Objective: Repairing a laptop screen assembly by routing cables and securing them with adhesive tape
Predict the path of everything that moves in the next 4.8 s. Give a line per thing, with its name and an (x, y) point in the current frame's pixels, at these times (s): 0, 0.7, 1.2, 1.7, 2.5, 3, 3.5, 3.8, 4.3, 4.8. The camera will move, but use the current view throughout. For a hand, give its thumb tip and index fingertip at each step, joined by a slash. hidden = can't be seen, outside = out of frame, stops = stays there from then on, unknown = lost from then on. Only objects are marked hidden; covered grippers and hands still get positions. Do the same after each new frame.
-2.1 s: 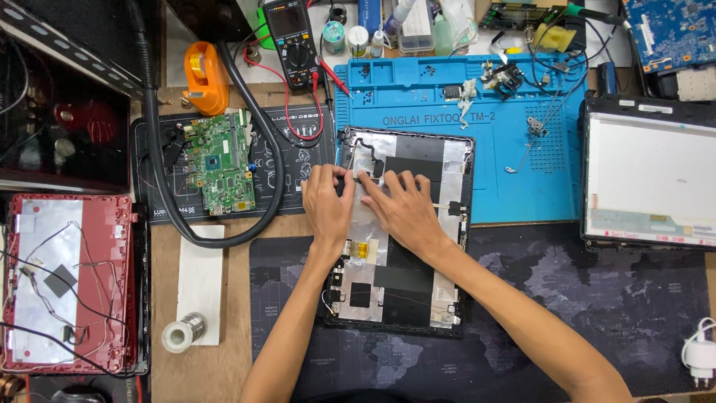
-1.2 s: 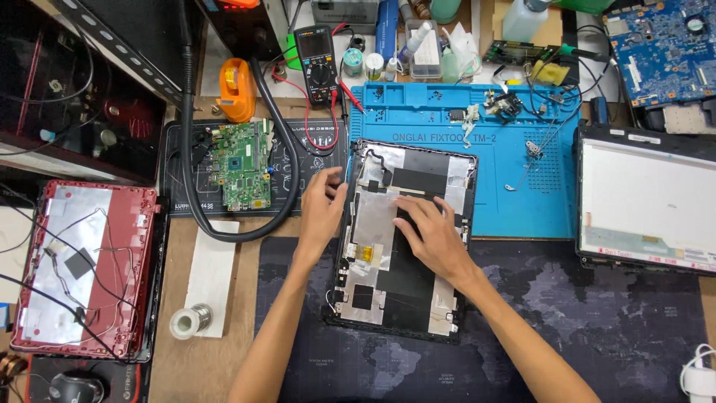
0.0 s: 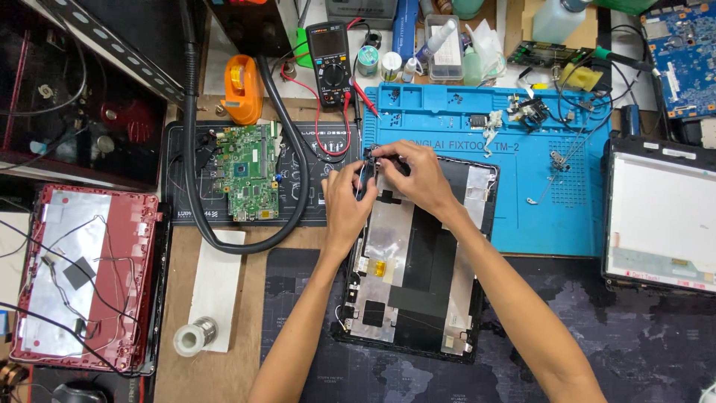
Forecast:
left hand: (372, 182)/(365, 165) (369, 182)/(364, 165) (372, 183)/(365, 165) (371, 183)/(363, 150) (371, 183)/(368, 164) (370, 183)/(367, 163) (371, 186)/(362, 164) (373, 182)/(368, 168) (371, 181)/(375, 171) (370, 181)/(374, 170)
right hand: (381, 161)/(372, 154) (377, 168)/(375, 156) (381, 171)/(379, 151) (376, 160)/(371, 152) (387, 160)/(381, 155) (394, 161)/(383, 159) (365, 176)/(375, 154) (384, 158)/(377, 153) stops

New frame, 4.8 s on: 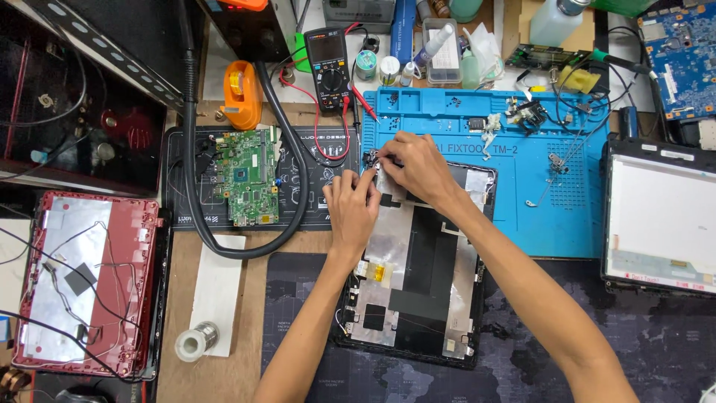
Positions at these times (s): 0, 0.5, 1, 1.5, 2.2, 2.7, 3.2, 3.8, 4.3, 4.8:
left hand: (370, 185)/(374, 174) (371, 186)/(375, 177) (369, 188)/(375, 170) (358, 220)/(356, 205) (365, 219)/(357, 210) (367, 217)/(359, 209) (366, 221)/(359, 209) (366, 228)/(358, 209) (365, 230)/(358, 212) (360, 227)/(358, 208)
right hand: (384, 159)/(382, 157) (371, 158)/(366, 157) (399, 157)/(387, 147) (400, 216)/(391, 212) (390, 214)/(374, 204) (381, 244)/(379, 238) (364, 266)/(364, 255) (358, 265)/(362, 242) (382, 269)/(378, 245) (475, 251)/(495, 230)

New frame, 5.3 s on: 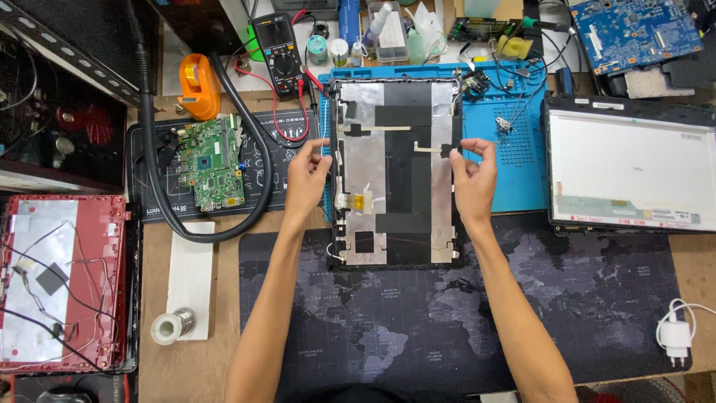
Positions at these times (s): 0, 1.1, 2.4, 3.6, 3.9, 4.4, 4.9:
black laptop screen back cover with silver foil lining: (395, 174) (399, 169) (393, 166) (394, 170) (389, 174) (383, 197) (380, 194)
left hand: (326, 158)/(329, 140) (329, 166)/(333, 155) (319, 200)/(336, 197) (347, 165)/(344, 145) (343, 160)/(344, 145) (363, 131)/(373, 135) (406, 153)/(416, 149)
right hand: (455, 154)/(465, 143) (460, 143)/(471, 134) (345, 200)/(350, 199) (435, 186)/(454, 166) (436, 202)/(448, 184) (406, 279)/(409, 264) (410, 251)/(407, 237)

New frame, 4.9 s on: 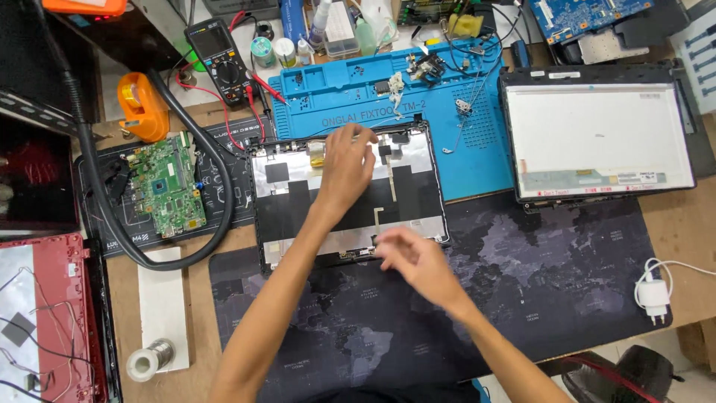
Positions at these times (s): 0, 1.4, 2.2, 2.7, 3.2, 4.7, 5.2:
left hand: (366, 150)/(376, 144) (410, 174)/(425, 159) (341, 177)/(351, 168) (278, 152)/(286, 145) (283, 154)/(287, 146) (295, 150)/(293, 151) (294, 147)/(292, 147)
right hand: (380, 251)/(376, 237) (428, 197)/(432, 180) (417, 197)/(432, 184) (307, 157)/(308, 152) (302, 146)/(299, 146) stops

